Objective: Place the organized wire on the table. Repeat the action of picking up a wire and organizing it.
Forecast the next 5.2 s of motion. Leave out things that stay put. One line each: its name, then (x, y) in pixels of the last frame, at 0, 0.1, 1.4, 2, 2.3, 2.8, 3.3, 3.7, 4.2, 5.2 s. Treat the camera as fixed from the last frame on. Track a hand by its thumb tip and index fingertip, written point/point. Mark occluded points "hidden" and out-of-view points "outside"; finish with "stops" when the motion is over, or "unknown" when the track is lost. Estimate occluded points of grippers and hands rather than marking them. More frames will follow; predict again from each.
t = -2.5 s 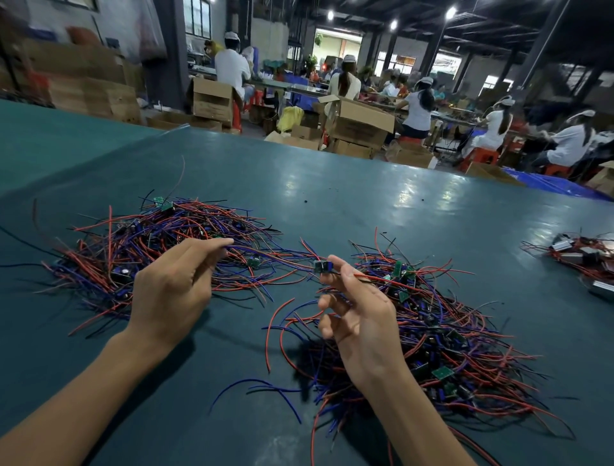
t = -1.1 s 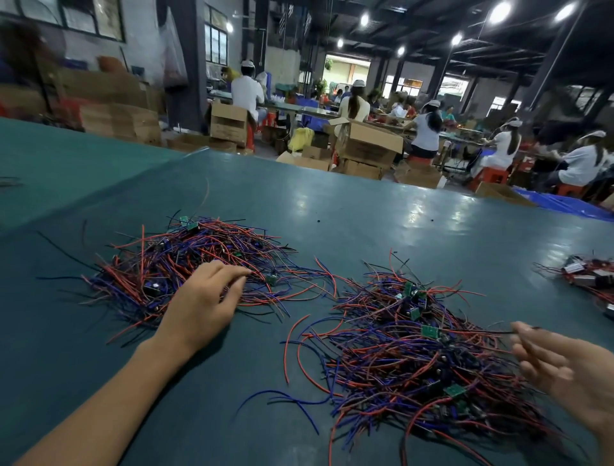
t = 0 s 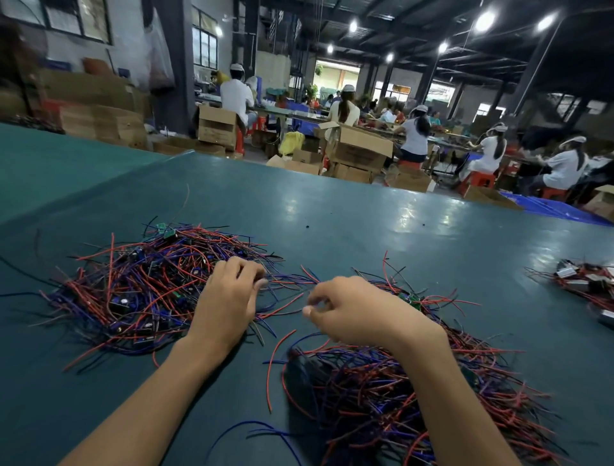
small green circuit board with red and blue wires: (263, 280) (270, 272) (293, 286) (294, 295) (304, 316) (278, 290) (272, 276) (282, 286) (255, 276) (271, 263)
left hand: (262, 282)/(257, 274) (274, 276)/(268, 267) (298, 269)/(324, 292) (302, 286)/(322, 310) (311, 308)/(333, 336) (284, 278)/(315, 293) (275, 261)/(303, 266) (287, 268)/(312, 284) (251, 257)/(262, 272) (281, 268)/(287, 267)
right hand: (303, 301)/(314, 312) (316, 270)/(333, 298) (292, 266)/(298, 292) (301, 263)/(301, 285) (349, 245)/(342, 258) (379, 224)/(398, 220) (277, 295)/(275, 319) (266, 298)/(272, 324) (271, 331)/(275, 351) (312, 324)/(333, 339)

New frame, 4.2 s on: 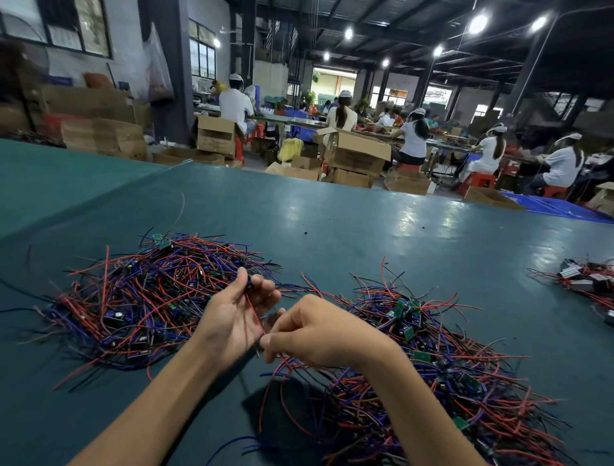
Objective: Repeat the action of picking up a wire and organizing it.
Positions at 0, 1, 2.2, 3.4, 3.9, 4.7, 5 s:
small green circuit board with red and blue wires: (248, 285) (262, 272) (325, 290) hidden hidden hidden hidden
small green circuit board with red and blue wires: hidden hidden hidden hidden hidden (264, 268) (279, 284)
left hand: (246, 265)/(257, 280) (273, 277)/(280, 276) (305, 294)/(310, 303) (217, 298)/(216, 288) (216, 299)/(205, 298) (259, 257)/(276, 268) (281, 276)/(283, 288)
right hand: (266, 341)/(270, 362) (305, 333)/(328, 348) (316, 275)/(317, 281) (373, 288)/(380, 264) (309, 338)/(313, 309) (273, 273)/(272, 261) (278, 269)/(275, 278)

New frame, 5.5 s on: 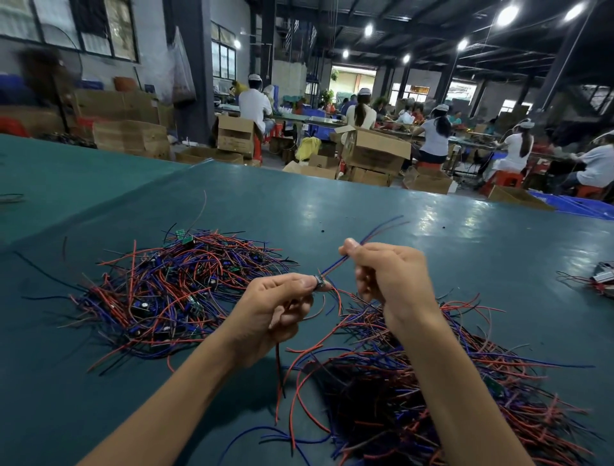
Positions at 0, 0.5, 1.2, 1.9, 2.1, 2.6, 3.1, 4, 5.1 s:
small green circuit board with red and blue wires: (319, 282) (333, 310) (302, 275) (278, 280) (285, 280) (295, 275) (312, 281) (390, 332) hidden
left hand: (318, 284)/(329, 289) (331, 313)/(342, 320) (307, 277)/(312, 277) (284, 277)/(284, 283) (290, 277)/(297, 282) (299, 274)/(319, 281) (313, 283)/(327, 281) (344, 329)/(353, 322) (248, 293)/(239, 282)
right hand: (346, 244)/(341, 257) (392, 230)/(383, 239) (306, 280)/(295, 296) (290, 345)/(307, 362) (302, 353)/(320, 362) (335, 328)/(337, 307) (326, 315)/(329, 299) (457, 308)/(450, 308) (302, 347)/(316, 351)

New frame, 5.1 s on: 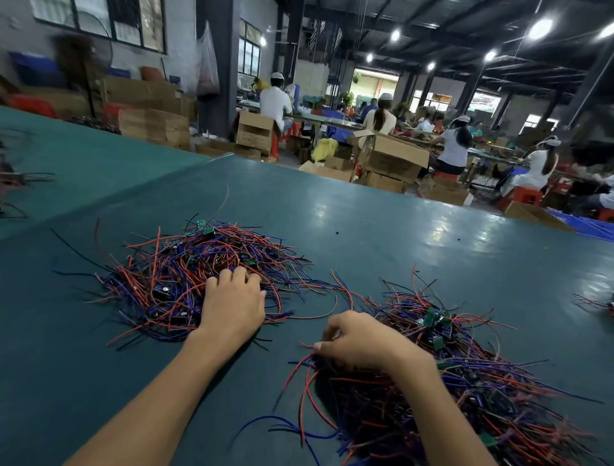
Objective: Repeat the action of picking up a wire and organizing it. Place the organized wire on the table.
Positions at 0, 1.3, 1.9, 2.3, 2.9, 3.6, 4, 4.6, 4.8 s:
small green circuit board with red and blue wires: hidden (310, 305) (328, 316) (312, 305) (309, 297) (312, 267) (324, 282) (320, 298) (321, 309)
left hand: (262, 287)/(254, 276) (318, 311)/(319, 289) (338, 310)/(338, 304) (324, 303)/(330, 267) (305, 304)/(321, 266) (309, 264)/(341, 274) (322, 278)/(326, 312) (316, 303)/(321, 311) (313, 304)/(325, 332)
right hand: (313, 344)/(326, 350) (343, 292)/(335, 294) (327, 334)/(311, 307) (325, 303)/(318, 304) (341, 301)/(338, 281) (311, 314)/(316, 281) (323, 292)/(332, 268) (336, 292)/(323, 307) (327, 304)/(314, 313)

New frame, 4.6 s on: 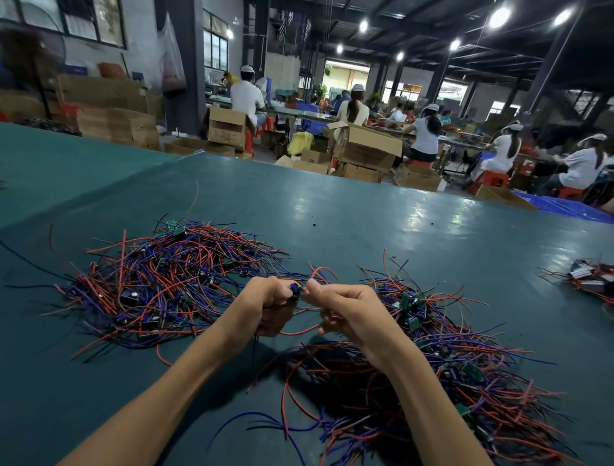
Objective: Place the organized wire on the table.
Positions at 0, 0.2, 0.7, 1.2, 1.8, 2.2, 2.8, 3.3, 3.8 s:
small green circuit board with red and blue wires: (295, 290) (296, 301) (295, 305) (299, 308) (290, 307) (292, 304) (290, 281) (303, 297) (288, 265)
left hand: (290, 295)/(297, 304) (288, 297)/(301, 323) (292, 306)/(291, 322) (294, 315)/(289, 333) (283, 308)/(282, 329) (291, 301)/(294, 329) (289, 285)/(317, 285) (299, 301)/(321, 298) (285, 265)/(304, 266)
right hand: (309, 283)/(298, 299) (301, 295)/(290, 306) (325, 279)/(322, 290) (353, 270)/(347, 285) (371, 260)/(359, 271) (382, 253)/(364, 256) (331, 269)/(315, 273) (314, 277)/(301, 284) (290, 290)/(278, 285)

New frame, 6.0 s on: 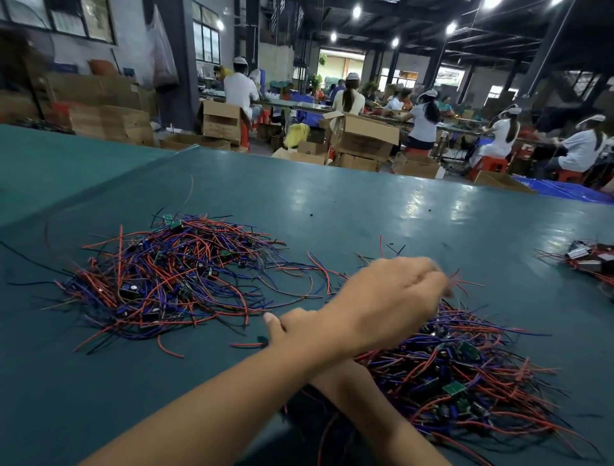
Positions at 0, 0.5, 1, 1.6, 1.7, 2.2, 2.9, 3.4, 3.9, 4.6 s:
small green circuit board with red and blue wires: hidden hidden hidden hidden hidden (270, 251) (360, 263) hidden hidden hidden
left hand: (443, 272)/(449, 299) (447, 315)/(430, 312) (319, 264)/(303, 255) (251, 265)/(232, 264) (257, 261)/(234, 266) (278, 257)/(264, 254) (354, 272)/(355, 252) (224, 266)/(222, 259) (230, 267)/(206, 275) (273, 215)/(276, 218)

